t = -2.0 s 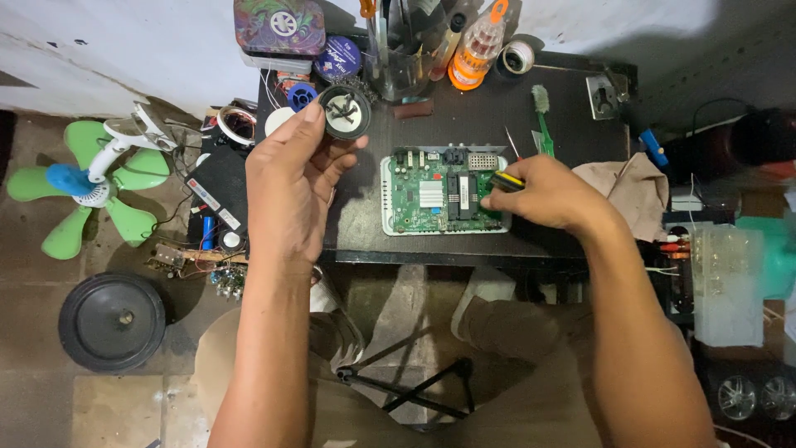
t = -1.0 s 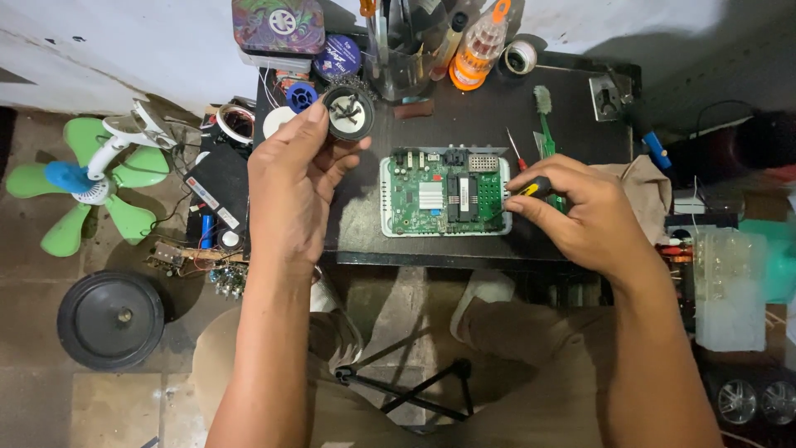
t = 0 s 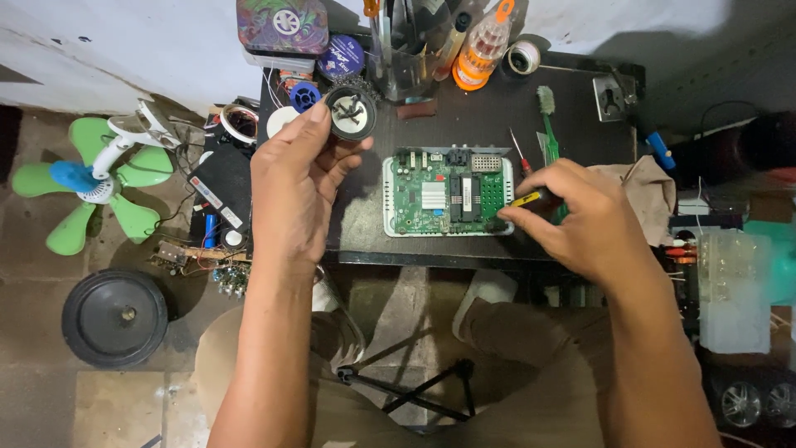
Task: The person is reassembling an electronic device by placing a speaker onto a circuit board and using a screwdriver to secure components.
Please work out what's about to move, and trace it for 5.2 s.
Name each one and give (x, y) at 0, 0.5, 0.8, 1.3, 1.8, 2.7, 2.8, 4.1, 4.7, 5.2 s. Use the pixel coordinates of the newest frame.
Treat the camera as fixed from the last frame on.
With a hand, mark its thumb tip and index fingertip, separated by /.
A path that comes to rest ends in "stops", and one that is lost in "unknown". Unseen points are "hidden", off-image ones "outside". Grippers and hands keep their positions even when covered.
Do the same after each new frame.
right hand: (507, 217)/(526, 192) (519, 221)/(525, 202) (507, 202)/(538, 206) (519, 220)/(520, 203) (509, 203)/(535, 207) (512, 213)/(516, 204) (510, 204)/(529, 201) (511, 212)/(533, 211) (509, 208)/(526, 207) (508, 213)/(522, 213)

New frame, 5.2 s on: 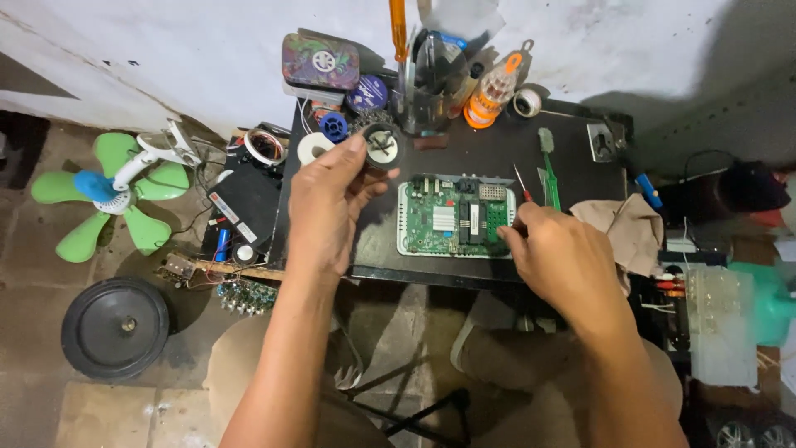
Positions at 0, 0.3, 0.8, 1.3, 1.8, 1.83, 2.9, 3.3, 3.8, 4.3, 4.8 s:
small round black screw holder with white center: (382, 147) (386, 148) (387, 149) (391, 151) (404, 152) (404, 153) (451, 192) (451, 195) (451, 193) (437, 183) (404, 156)
black and yellow screwdriver: (519, 229) (517, 228) (520, 233) (522, 238) (518, 233) (518, 231) (481, 207) (474, 209) (475, 204) (527, 194) (494, 207)
left hand: (357, 144)/(368, 135) (362, 146)/(375, 135) (365, 148)/(378, 134) (368, 148)/(381, 137) (383, 148)/(396, 138) (384, 149)/(397, 139) (440, 182)/(449, 175) (443, 187)/(450, 178) (442, 184)/(450, 177) (421, 173)/(433, 166) (381, 150)/(393, 139)
right hand: (513, 236)/(526, 236) (509, 233)/(520, 234) (515, 246)/(516, 233) (514, 241)/(516, 238) (507, 244)/(507, 231) (506, 242)/(507, 228) (467, 200)/(462, 187) (463, 202)/(464, 190) (464, 203)/(463, 190) (485, 193)/(484, 191) (461, 212)/(455, 201)

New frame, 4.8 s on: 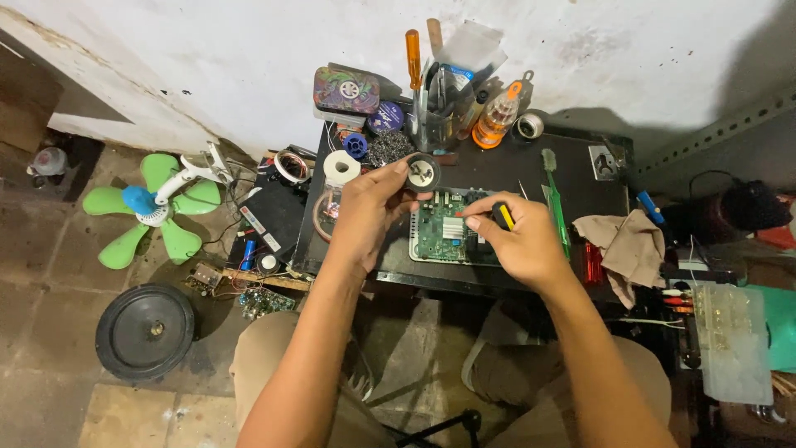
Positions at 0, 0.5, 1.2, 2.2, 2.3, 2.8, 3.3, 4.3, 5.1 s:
black and yellow screwdriver: (504, 218) (453, 243) (446, 249) (445, 252) (445, 252) (445, 249) (448, 249) (470, 221) (456, 224)
right hand: (473, 224)/(467, 214) (443, 251)/(440, 247) (439, 254)/(440, 249) (447, 257)/(446, 255) (449, 256)/(447, 254) (450, 259)/(438, 246) (452, 253)/(442, 250) (448, 229)/(445, 222) (440, 231)/(440, 224)

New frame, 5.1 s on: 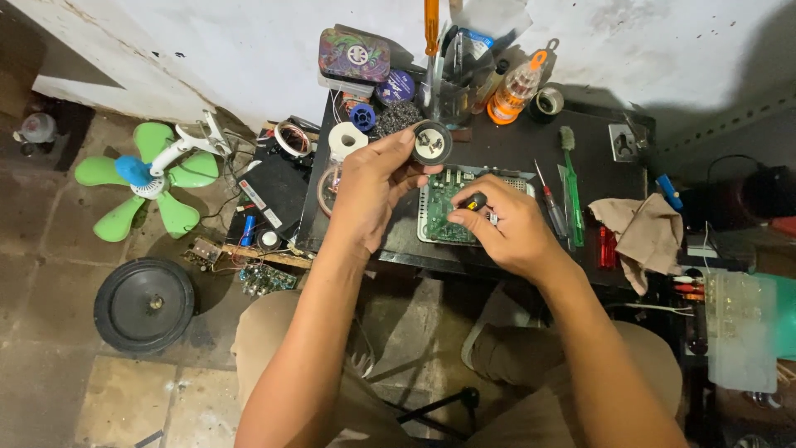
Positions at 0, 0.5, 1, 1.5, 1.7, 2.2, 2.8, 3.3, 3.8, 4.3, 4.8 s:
black and yellow screwdriver: (470, 205) (462, 214) (461, 221) (453, 216) (459, 211) hidden hidden hidden (455, 216) stops
right hand: (453, 211)/(453, 204) (447, 227)/(452, 209) (450, 227)/(457, 213) (448, 220)/(459, 213) (454, 220)/(465, 199) (437, 233)/(440, 220) (442, 209)/(444, 215) (446, 217)/(458, 214) (451, 222)/(448, 203) (456, 220)/(456, 205) (453, 223)/(458, 212)

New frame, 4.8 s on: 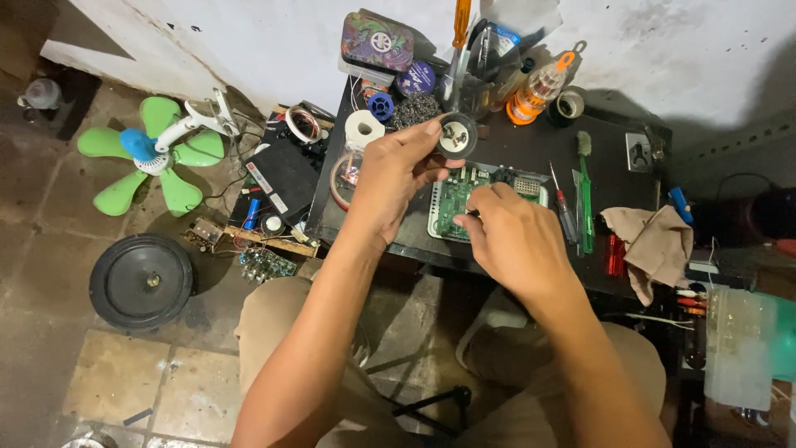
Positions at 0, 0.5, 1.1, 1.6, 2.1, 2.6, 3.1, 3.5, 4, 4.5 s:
small round black screw holder with white center: (454, 136) (454, 137) (453, 135) (447, 136) (444, 132) (447, 133) (446, 131) (445, 133) (438, 142) (433, 144)
left hand: (434, 126)/(444, 120) (434, 127)/(444, 121) (433, 125)/(442, 121) (427, 128)/(437, 121) (423, 124)/(433, 118) (427, 125)/(434, 119) (424, 123)/(434, 117) (425, 126)/(434, 119) (426, 135)/(433, 123) (422, 139)/(428, 130)
right hand: (470, 221)/(476, 211) (472, 220)/(474, 209) (465, 222)/(464, 209) (475, 220)/(479, 224) (471, 216)/(474, 211) (465, 207)/(470, 201) (473, 223)/(476, 219) (477, 214)/(472, 221) (481, 226)/(468, 217) (479, 230)/(458, 214)

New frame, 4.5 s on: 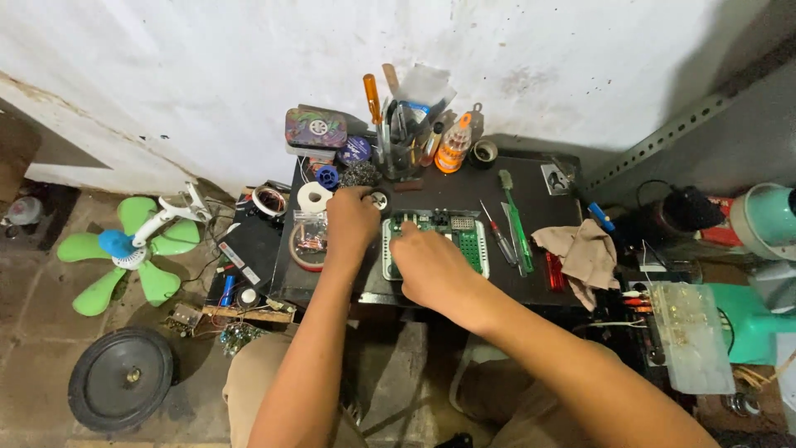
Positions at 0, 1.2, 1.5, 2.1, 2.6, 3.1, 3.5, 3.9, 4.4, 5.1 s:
small round black screw holder with white center: (377, 200) (391, 182) (444, 206) (499, 195) (511, 168) stops
black and yellow screwdriver: hidden (474, 192) (524, 201) (523, 198) (518, 169) (520, 188) (505, 240) (503, 241) (497, 251) (481, 257)
left hand: (366, 197)/(372, 190) (377, 184)/(378, 170) (433, 207)/(437, 194) (449, 209)/(445, 197) (424, 209)/(422, 195) (421, 237)/(405, 199) (443, 252)/(415, 196) (450, 254)/(419, 197) stops
right hand: (422, 266)/(404, 255) (461, 212)/(462, 187) (513, 206)/(507, 195) (499, 211)/(510, 188) (504, 176)/(526, 170) (510, 189)/(512, 192) (486, 238)/(487, 238) (487, 242)/(486, 240) (486, 255)/(489, 244) (477, 256)/(489, 258)

